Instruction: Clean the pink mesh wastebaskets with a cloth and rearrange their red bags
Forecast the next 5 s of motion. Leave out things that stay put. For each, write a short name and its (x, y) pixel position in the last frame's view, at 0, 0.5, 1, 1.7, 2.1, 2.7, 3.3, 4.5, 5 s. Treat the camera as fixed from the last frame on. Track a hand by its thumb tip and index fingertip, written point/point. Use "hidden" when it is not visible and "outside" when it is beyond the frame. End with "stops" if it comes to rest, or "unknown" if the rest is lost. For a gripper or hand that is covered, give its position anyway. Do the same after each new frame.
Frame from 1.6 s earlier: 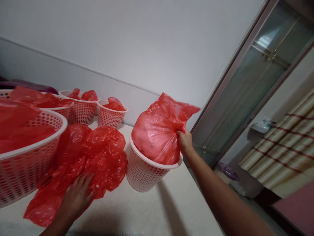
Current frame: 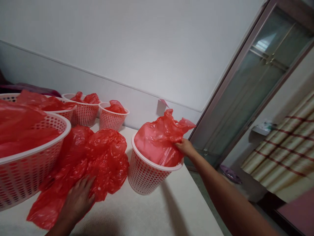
filled red plastic bag: (161, 140) (162, 142) (164, 147) (159, 146) (156, 145) (155, 145) (157, 154) (153, 148) (157, 148)
right hand: (173, 142)/(172, 142) (173, 144)/(172, 143) (181, 164)/(180, 168) unknown

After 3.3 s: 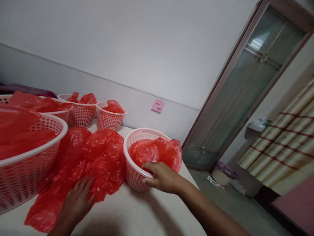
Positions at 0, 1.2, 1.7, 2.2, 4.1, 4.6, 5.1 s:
filled red plastic bag: (156, 153) (153, 148) (156, 147) (156, 148) (142, 141) (129, 127) (118, 123)
pink mesh wastebasket: (146, 163) (145, 165) (145, 165) (146, 164) (132, 143) (124, 134) (113, 132)
left hand: (91, 191)/(92, 178) (90, 193)/(93, 179) (90, 192)/(93, 179) (87, 198)/(93, 185) unknown
right hand: (145, 178)/(144, 173) (148, 136)/(145, 140) (153, 170)/(151, 163) (156, 165)/(157, 169) (141, 161)/(138, 164) (127, 139)/(125, 143) (118, 135)/(116, 138)

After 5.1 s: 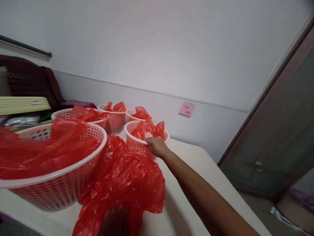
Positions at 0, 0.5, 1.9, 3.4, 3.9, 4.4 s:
right hand: (150, 145)/(149, 147) (144, 144)/(142, 143) (186, 225)/(179, 217) stops

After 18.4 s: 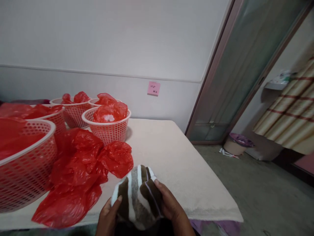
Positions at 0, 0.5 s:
brown and white striped cloth: (137, 195) (134, 203)
left hand: (122, 194)/(123, 190) (126, 209)/(125, 204)
right hand: (154, 180)/(148, 184) (144, 192)/(144, 190)

